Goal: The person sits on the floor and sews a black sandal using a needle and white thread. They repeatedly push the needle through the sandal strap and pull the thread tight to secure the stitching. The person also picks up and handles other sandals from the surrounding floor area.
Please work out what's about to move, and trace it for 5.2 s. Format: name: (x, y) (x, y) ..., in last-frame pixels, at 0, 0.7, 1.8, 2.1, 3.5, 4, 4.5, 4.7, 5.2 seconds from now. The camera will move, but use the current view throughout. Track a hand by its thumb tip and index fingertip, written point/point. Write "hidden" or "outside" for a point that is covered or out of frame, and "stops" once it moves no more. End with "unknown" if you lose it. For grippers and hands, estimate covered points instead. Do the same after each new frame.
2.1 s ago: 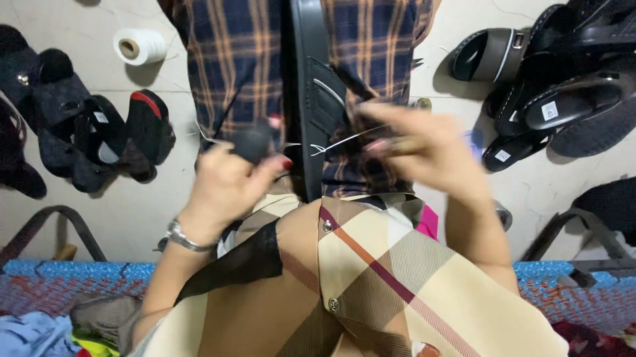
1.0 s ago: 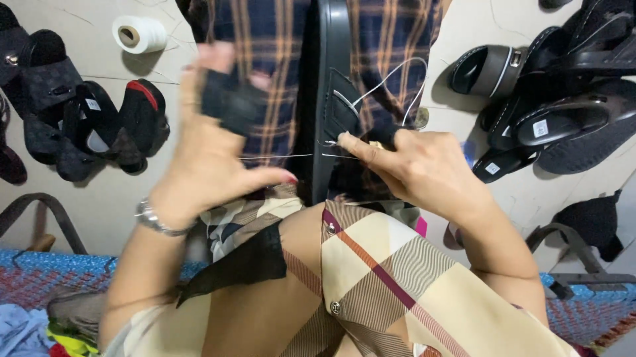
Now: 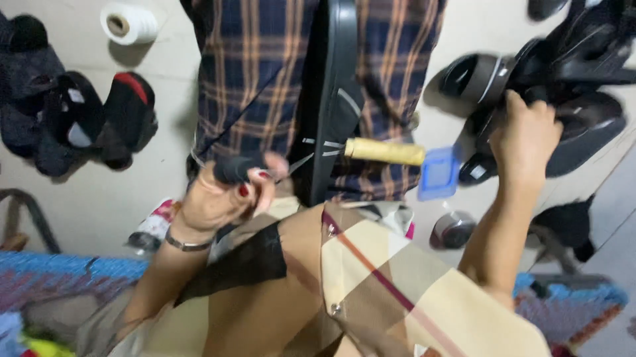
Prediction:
wooden-handled sewing awl: (378, 152) (396, 194) (368, 162) (362, 155) (375, 152) (346, 143) (346, 144) (366, 148) (419, 157)
white sewing thread: (328, 149) (340, 163) (346, 143) (335, 137) (358, 143) (358, 143) (313, 145) (341, 152) (347, 151)
left hand: (263, 184)/(272, 180) (302, 174)/(279, 138) (104, 113)/(59, 110) (276, 180)/(274, 175) (316, 186)/(314, 80) (315, 178)/(296, 82) (317, 171)/(308, 150) (333, 178)/(309, 147) (335, 181)/(308, 116)
right hand: (501, 127)/(515, 94) (409, 200)/(395, 184) (575, 169)/(561, 149) (358, 157)/(358, 131) (376, 158)/(347, 141) (358, 149)/(345, 133) (350, 152)/(343, 139) (397, 183)/(372, 163) (382, 180)/(388, 155)

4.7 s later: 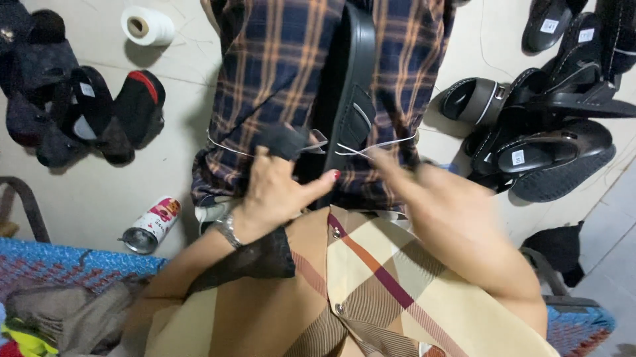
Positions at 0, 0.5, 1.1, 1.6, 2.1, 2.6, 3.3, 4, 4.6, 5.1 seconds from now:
wooden-handled sewing awl: (373, 147) (424, 159) (429, 154) (434, 149) hidden hidden (358, 138) (429, 177) (434, 143) (473, 168)
white sewing thread: (348, 151) (354, 150) (349, 148) (354, 146) (363, 135) (394, 122) (381, 122) (365, 147) (363, 143) (362, 135)
left hand: (338, 176)/(317, 144) (339, 179)/(319, 113) (158, 100)/(138, 108) (307, 168)/(302, 145) (159, 136)/(153, 128) (325, 184)/(347, 76) (299, 160)/(311, 146) (327, 163)/(284, 125) (346, 177)/(326, 110) (254, 125)/(226, 122)
right hand: (401, 183)/(378, 162) (386, 180)/(393, 156) outside/(635, 157) (404, 166)/(396, 163) (453, 115)/(460, 80) (384, 164)/(359, 136) (361, 150)/(364, 133) (386, 181)/(416, 150) (412, 168)/(412, 144) (517, 140)/(513, 138)

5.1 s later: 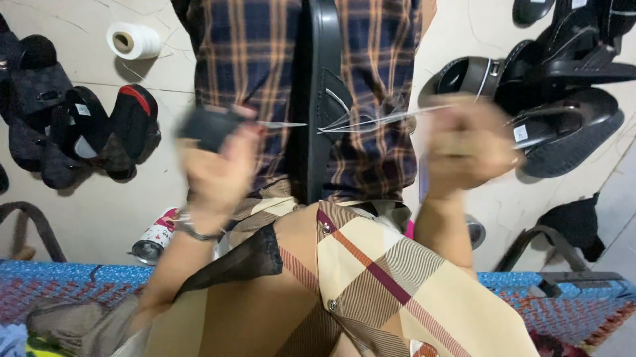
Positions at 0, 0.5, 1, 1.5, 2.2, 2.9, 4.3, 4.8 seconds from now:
black sandal with white-striped strap: (321, 97) (321, 97) (321, 97) (306, 104) (322, 121) (304, 91) stops
wooden-handled sewing awl: (457, 147) (372, 156) (413, 106) (346, 117) (340, 106) hidden (545, 152) (540, 152)
white sewing thread: (343, 127) (338, 140) (355, 128) (382, 129) (413, 129) (360, 99) (376, 106) (382, 108)
black flip-flop with red-accented strap: (549, 119) (549, 119) (549, 119) (549, 119) (549, 119) (562, 86) (557, 69) (548, 65)
left hand: (236, 129)/(208, 129) (258, 186)/(258, 178) (260, 153)/(232, 164) (305, 170)/(285, 144) (306, 179)/(258, 168) (284, 182)/(239, 176) stops
right hand: (498, 114)/(493, 112) (357, 158)/(360, 153) (391, 102)/(389, 107) (318, 123)/(358, 27) (321, 113)/(347, 44) (542, 99)/(541, 109) (541, 129)/(579, 119) (533, 130)/(568, 117)

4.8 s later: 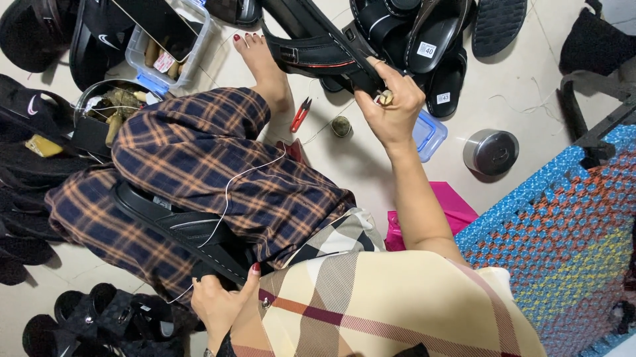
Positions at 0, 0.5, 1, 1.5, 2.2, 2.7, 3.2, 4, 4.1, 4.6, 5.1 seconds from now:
black sandal with white-striped strap: (184, 230) (182, 230) (184, 227) (182, 224) (184, 225) (194, 245) (194, 245) (180, 228) stops
wooden-handled sewing awl: (385, 98) (377, 93) (369, 87) (344, 90) (347, 100) (349, 108) (158, 243) (329, 91) (329, 94) (329, 107) (293, 153)
black flip-flop with red-accented strap: (318, 45) (312, 53) (318, 49) (311, 49) (304, 51) (325, 53) (325, 53) (305, 57) (300, 66) (308, 71) (303, 70)
left hand: (255, 272)/(218, 294) (256, 272)/(217, 296) (256, 273)/(218, 296) (258, 271)/(219, 294) (259, 270)/(221, 295) (244, 287)/(222, 297) (210, 291)/(177, 276) (251, 265)/(205, 255) (252, 264)/(209, 252) (252, 265)/(211, 252) (253, 264)/(200, 250)
right hand: (364, 89)/(369, 62) (358, 91)/(361, 65) (358, 80)/(361, 57) (346, 88)/(335, 54) (340, 90)/(320, 53) (331, 116)/(345, 90) (158, 243)/(118, 195) (322, 94)/(333, 80) (314, 101)/(326, 88) (317, 108)/(331, 94) (325, 106)/(316, 76)

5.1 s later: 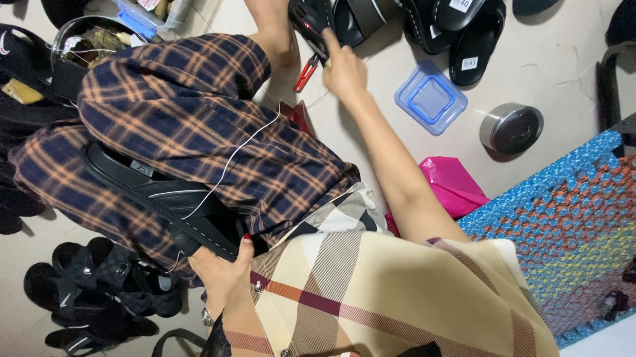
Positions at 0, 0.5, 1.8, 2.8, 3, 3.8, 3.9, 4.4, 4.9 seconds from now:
black sandal with white-striped strap: (165, 198) (164, 203) (162, 197) (101, 225) stops
wooden-handled sewing awl: (294, 122) (209, 224) (214, 196) (194, 245) (200, 244) (176, 271) (180, 271) (196, 244) (193, 266)
black flip-flop with red-accented strap: (311, 22) (292, 13) stops
left hand: (245, 240)/(189, 222) (248, 240)/(191, 226) (220, 252)/(121, 192) (152, 255)/(110, 240) (154, 259)/(122, 264) (117, 257)/(91, 251) (119, 251)/(77, 248) (138, 241)/(86, 212) (121, 250)/(89, 255)
right hand: (333, 67)/(326, 31) (191, 234)/(166, 185) (222, 202)/(185, 208) (181, 250)/(174, 229) (184, 249)/(173, 217) (170, 281)/(133, 214) (171, 281)/(141, 211) (191, 247)/(150, 215) (190, 283)/(151, 210)

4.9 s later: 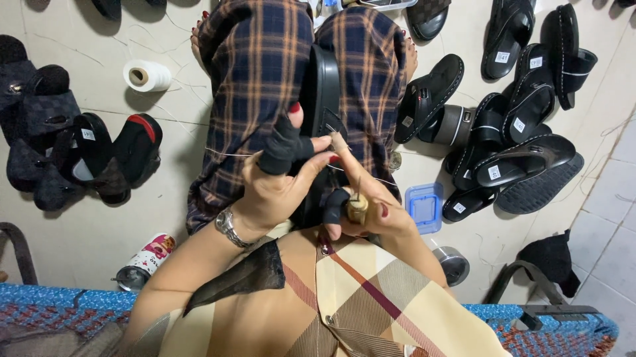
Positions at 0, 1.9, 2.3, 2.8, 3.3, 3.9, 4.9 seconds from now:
black sandal with white-striped strap: (324, 121) (324, 135) (322, 129) (326, 124) (323, 120) (322, 133) (326, 133)
wooden-handled sewing awl: (357, 205) (364, 166) (359, 162) (352, 166) hidden hidden (413, 176)
white sewing thread: (336, 168) (336, 168) (336, 168) (336, 168) (336, 168) (323, 162) (350, 165)
left hand: (330, 152)/(323, 137) (127, 217)/(122, 208) (282, 197)/(267, 105) (309, 202)/(310, 115) (309, 201)/(309, 117) (289, 174)/(297, 163) (327, 191)/(310, 138)
right hand: (383, 219)/(331, 138) (357, 178)/(338, 155) (361, 177)/(334, 152) (352, 172)/(329, 149) (343, 168)/(335, 152) (343, 169)/(342, 158) (381, 181)/(373, 170)

